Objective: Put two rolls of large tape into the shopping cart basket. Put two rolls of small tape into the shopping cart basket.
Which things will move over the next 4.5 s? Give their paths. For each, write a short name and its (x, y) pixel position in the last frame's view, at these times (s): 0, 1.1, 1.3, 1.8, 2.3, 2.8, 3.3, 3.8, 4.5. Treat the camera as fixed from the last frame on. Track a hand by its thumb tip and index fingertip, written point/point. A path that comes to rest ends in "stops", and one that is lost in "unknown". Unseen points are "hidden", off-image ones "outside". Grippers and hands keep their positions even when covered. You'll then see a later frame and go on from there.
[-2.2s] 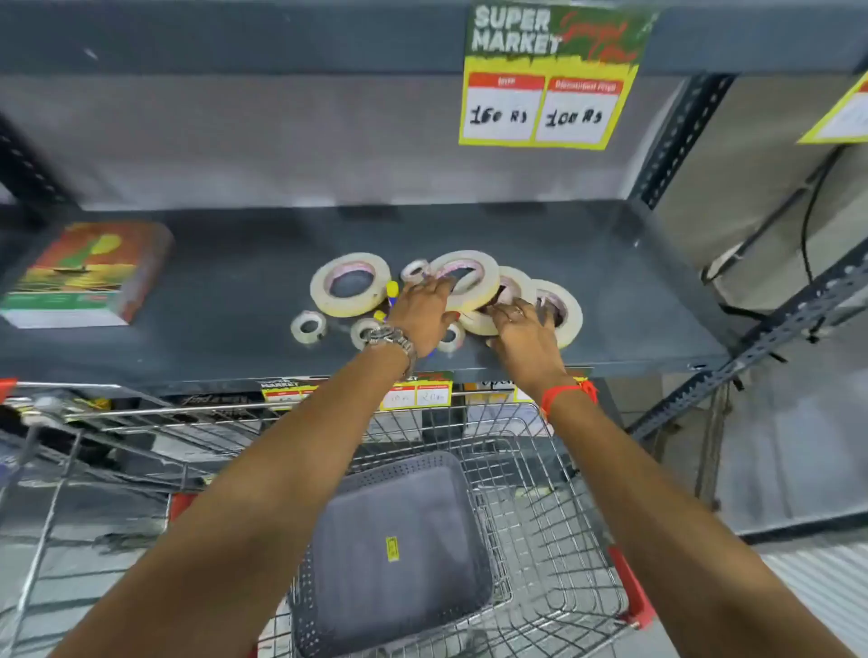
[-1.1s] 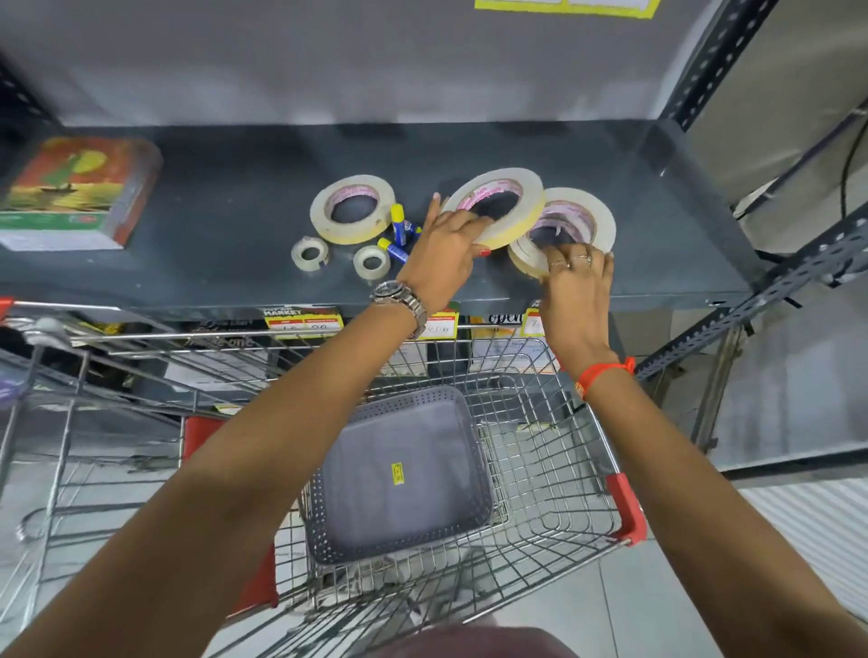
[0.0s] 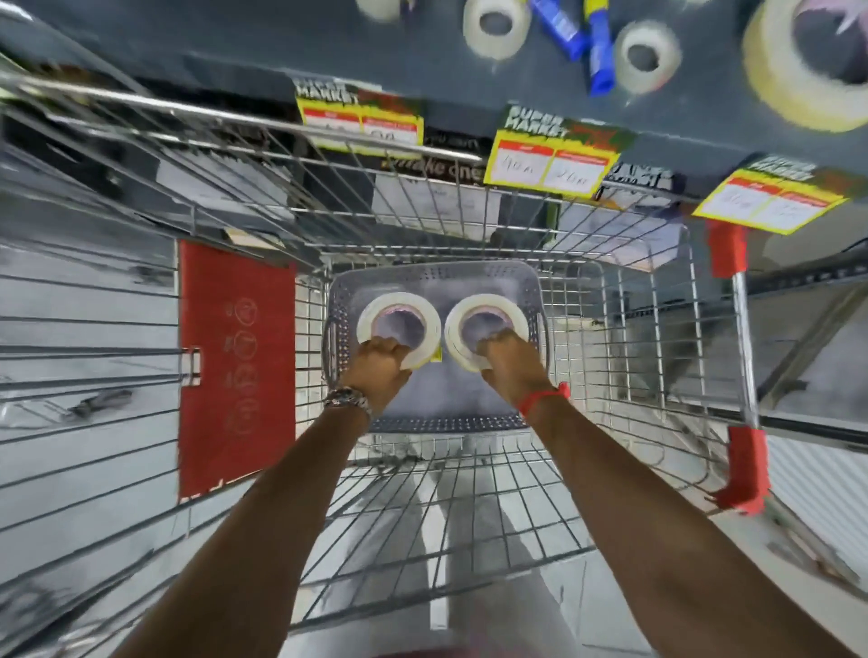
large cream tape roll: (399, 330) (400, 351) stops
small clear tape roll: (382, 7) outside outside outside (518, 15) (561, 7) outside outside (516, 273)
small clear tape roll: (495, 23) (486, 18) (487, 19) (608, 6) (652, 40) (653, 27) (651, 162) (596, 206) hidden
small clear tape roll: (646, 56) (646, 56) (646, 56) (641, 56) (636, 57) (630, 57) (623, 181) (573, 221) hidden
left hand: (407, 365)/(408, 339) (407, 29)/outside (393, 19)/outside outside (512, 40)/(511, 13) (550, 36)/(544, 18) outside (731, 11)/outside (514, 292)/(504, 273)
right hand: (494, 361)/(482, 346) (507, 46)/(495, 12) (508, 54)/(498, 29) (621, 56)/outside (656, 71)/(657, 39) (670, 65)/(652, 43) (626, 202)/(646, 150) (580, 254)/(599, 199) (513, 332)/(506, 304)

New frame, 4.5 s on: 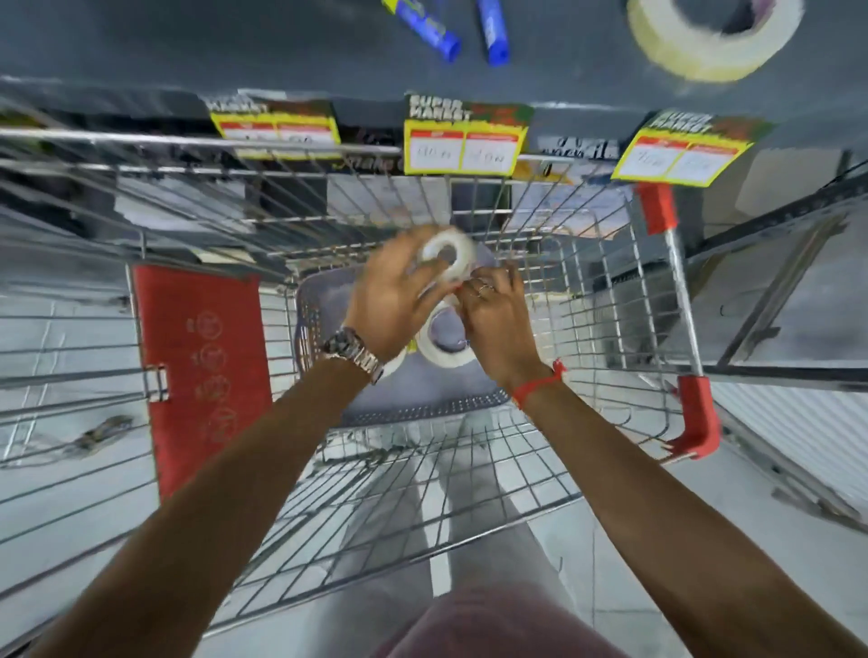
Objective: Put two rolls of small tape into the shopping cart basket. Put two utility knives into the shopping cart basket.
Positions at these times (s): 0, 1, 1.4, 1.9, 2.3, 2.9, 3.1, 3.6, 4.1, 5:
small clear tape roll: (448, 254) (397, 366) (384, 395) stops
blue glue stick with yellow cap: (425, 26) (425, 26) (425, 26) (413, 4) (388, 191) (395, 338) (406, 351) stops
blue glue stick with yellow cap: (494, 30) (494, 30) (494, 30) (482, 7) (456, 193) (441, 329) stops
blue glue stick with yellow cap: outside outside outside outside outside outside outside outside outside (393, 335)
blue glue stick with yellow cap: outside outside outside outside outside outside outside outside outside (452, 335)
left hand: (452, 274)/(442, 256) (406, 363)/(400, 331) (371, 102)/(369, 54) (433, 46)/(406, 52) (391, 211)/(381, 198) (396, 349)/(390, 352) (393, 350)/(378, 339) (414, 101)/(404, 75) outside (410, 343)/(400, 361)
right hand: (468, 313)/(457, 286) (426, 360)/(409, 331) (498, 73)/(500, 31) (510, 31)/(504, 24) (459, 216)/(462, 187) (455, 343)/(452, 329) (463, 342)/(458, 323) (527, 105)/(525, 70) outside (467, 348)/(461, 335)

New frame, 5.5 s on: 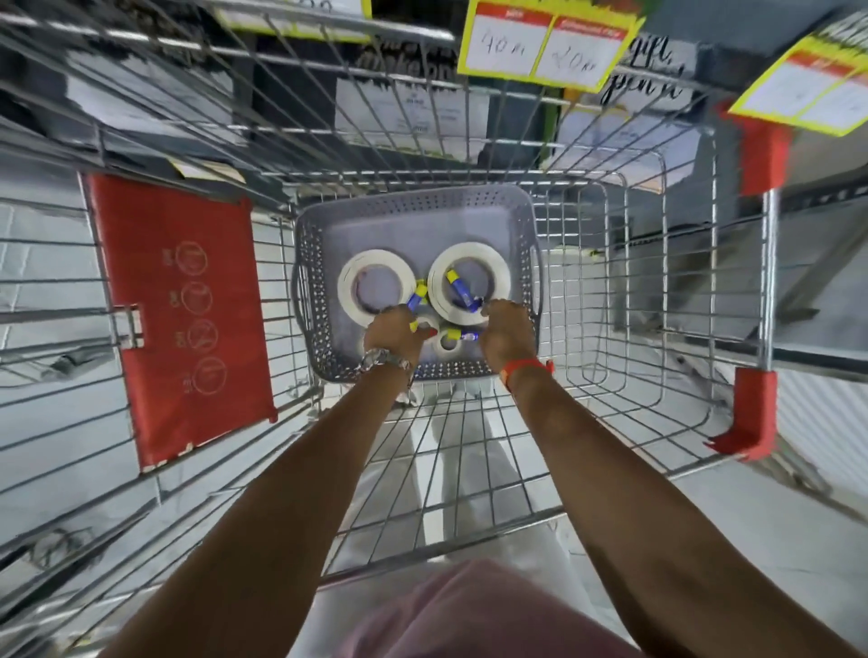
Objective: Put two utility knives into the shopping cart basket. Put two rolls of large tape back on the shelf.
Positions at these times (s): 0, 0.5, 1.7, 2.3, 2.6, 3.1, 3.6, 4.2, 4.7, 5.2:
large cream tape roll: outside outside (382, 169) (376, 302) (374, 312) (379, 307) (379, 308) (417, 236) outside outside
large cream tape roll: outside outside (588, 132) (449, 270) (449, 272) (450, 271) (461, 257) (553, 178) outside outside
left hand: (433, 327)/(407, 322) (539, 114)/(548, 51) (417, 255)/(404, 218) (406, 333)/(381, 291) (409, 344)/(388, 299) (403, 340)/(401, 308) (401, 335)/(392, 304) (446, 300)/(435, 270) (554, 121)/(575, 60) (633, 35)/outside
right hand: (492, 333)/(486, 318) (633, 114)/(630, 61) (505, 201)/(503, 166) (440, 314)/(430, 282) (447, 321)/(437, 284) (457, 341)/(443, 324) (462, 318)/(450, 296) (506, 273)/(514, 212) outside outside

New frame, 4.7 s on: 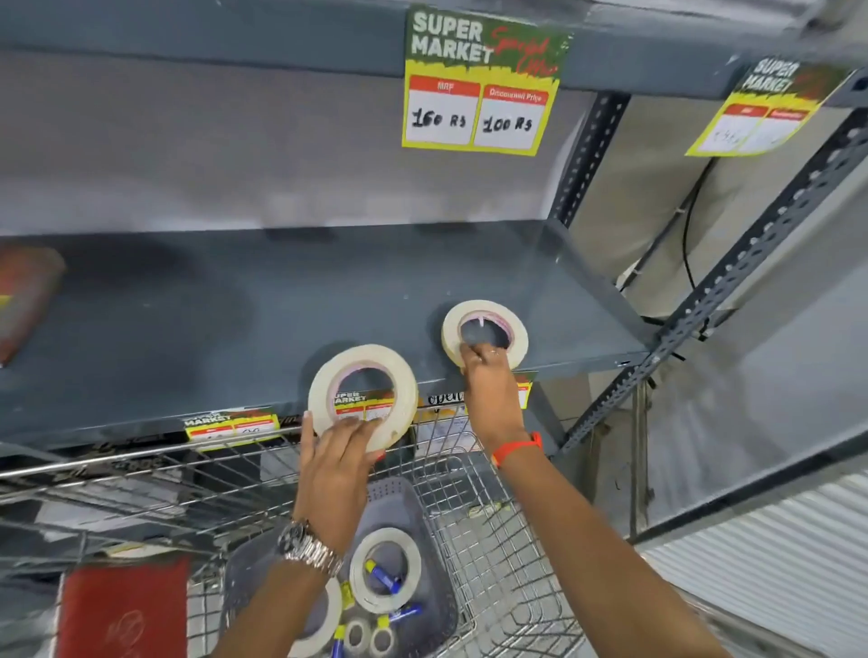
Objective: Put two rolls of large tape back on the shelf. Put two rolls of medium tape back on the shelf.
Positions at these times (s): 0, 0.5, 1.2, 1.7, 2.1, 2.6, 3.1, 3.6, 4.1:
large cream tape roll: (315, 617) (315, 617) (315, 617) (315, 617) (315, 617) (315, 617) (297, 603) (295, 604) (285, 584)
large cream tape roll: (385, 570) (385, 570) (385, 570) (385, 570) (385, 570) (385, 570) (374, 561) (367, 559) (354, 542)
large cream tape roll: (364, 396) (394, 355) (486, 326) (483, 322) (485, 339) stops
large cream tape roll: (484, 335) (480, 332) (487, 355) stops
left hand: (368, 449)/(368, 425) (392, 408)/(397, 378) (477, 366)/(487, 341) (478, 366)/(485, 342) (396, 470)/(393, 424) (330, 627)/(311, 593) (336, 622)/(320, 613) (326, 646)/(314, 616) (317, 622)/(304, 587)
right hand: (487, 382)/(467, 340) (473, 349)/(485, 324) (505, 374)/(539, 344) (499, 378)/(539, 345) (460, 434)/(487, 392) (382, 602)/(368, 574) (382, 615)/(376, 585) (359, 603)/(376, 591) (350, 591)/(360, 575)

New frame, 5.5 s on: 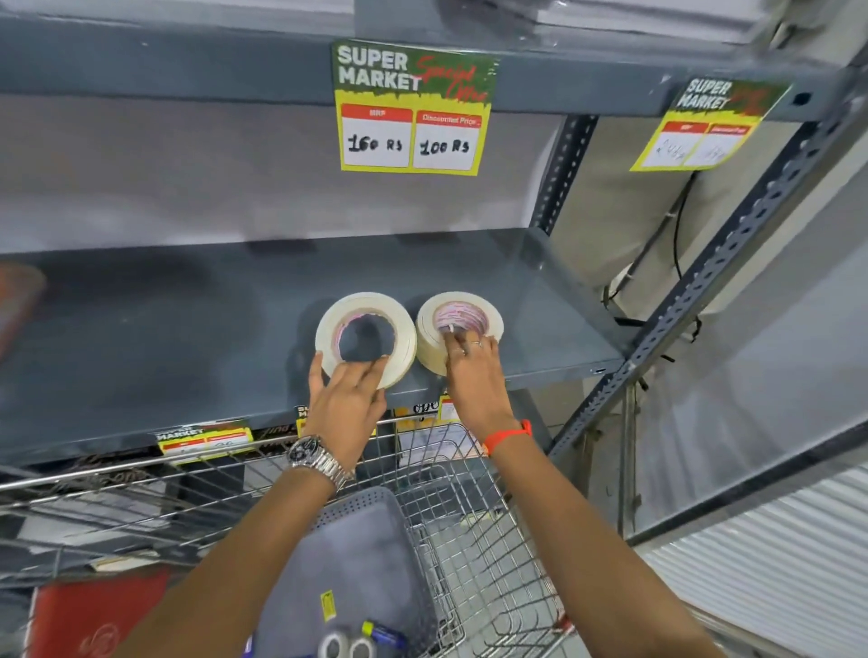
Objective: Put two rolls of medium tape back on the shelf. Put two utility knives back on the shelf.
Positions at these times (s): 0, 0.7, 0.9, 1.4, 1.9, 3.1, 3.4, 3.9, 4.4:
large cream tape roll: (365, 339) (461, 311) (458, 316) (465, 317) stops
blue glue stick with yellow cap: (304, 650) (304, 650) (304, 650) (304, 650) hidden outside (288, 607) (238, 550) (286, 358)
blue glue stick with yellow cap: (384, 634) (384, 634) (384, 634) (384, 634) (384, 634) (376, 621) (353, 585) (332, 488) (347, 348)
left hand: (373, 398)/(377, 364) (460, 345)/(475, 316) (462, 347)/(475, 318) (434, 376)/(438, 324) (315, 594)/(309, 553) outside/(275, 642) (300, 619)/(291, 607) (253, 550)/(241, 544) (305, 358)/(294, 354)
right hand: (459, 364)/(450, 323) (463, 400)/(510, 352) (460, 402)/(509, 354) (456, 413)/(518, 358) (391, 596)/(374, 571) (378, 625)/(369, 611) (358, 603)/(353, 587) (330, 513)/(329, 493) (340, 363)/(347, 348)

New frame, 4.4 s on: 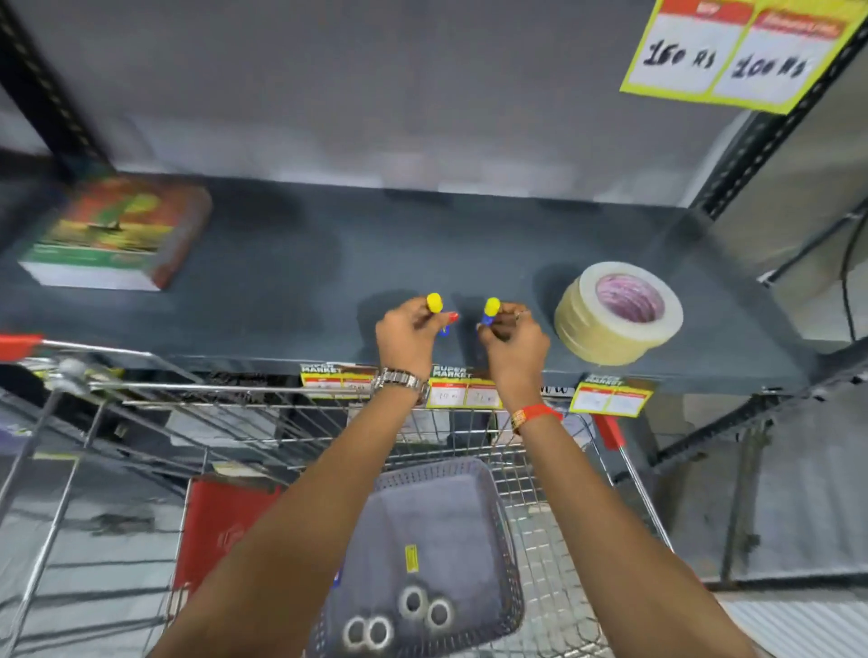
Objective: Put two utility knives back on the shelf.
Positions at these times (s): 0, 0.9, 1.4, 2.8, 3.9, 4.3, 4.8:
blue glue stick with yellow cap: (328, 533) (328, 533) (328, 533) (363, 538) (454, 327) (445, 303) (453, 307)
blue glue stick with yellow cap: (338, 575) (338, 575) (338, 575) (396, 544) (485, 318) (492, 311) (492, 312)
blue glue stick with yellow cap: (438, 312) (451, 276) stops
blue glue stick with yellow cap: (490, 312) (491, 278) stops
left hand: (451, 316)/(438, 309) (461, 301)/(429, 267) (336, 509)/(324, 511) (370, 540)/(360, 550) (449, 328)/(446, 320) (436, 316)/(434, 302) (455, 320)/(445, 309)
right hand: (482, 326)/(490, 312) (485, 307)/(519, 266) (425, 534)/(418, 521) (396, 560)/(402, 550) (476, 339)/(483, 319) (483, 332)/(490, 315) (482, 334)/(492, 312)

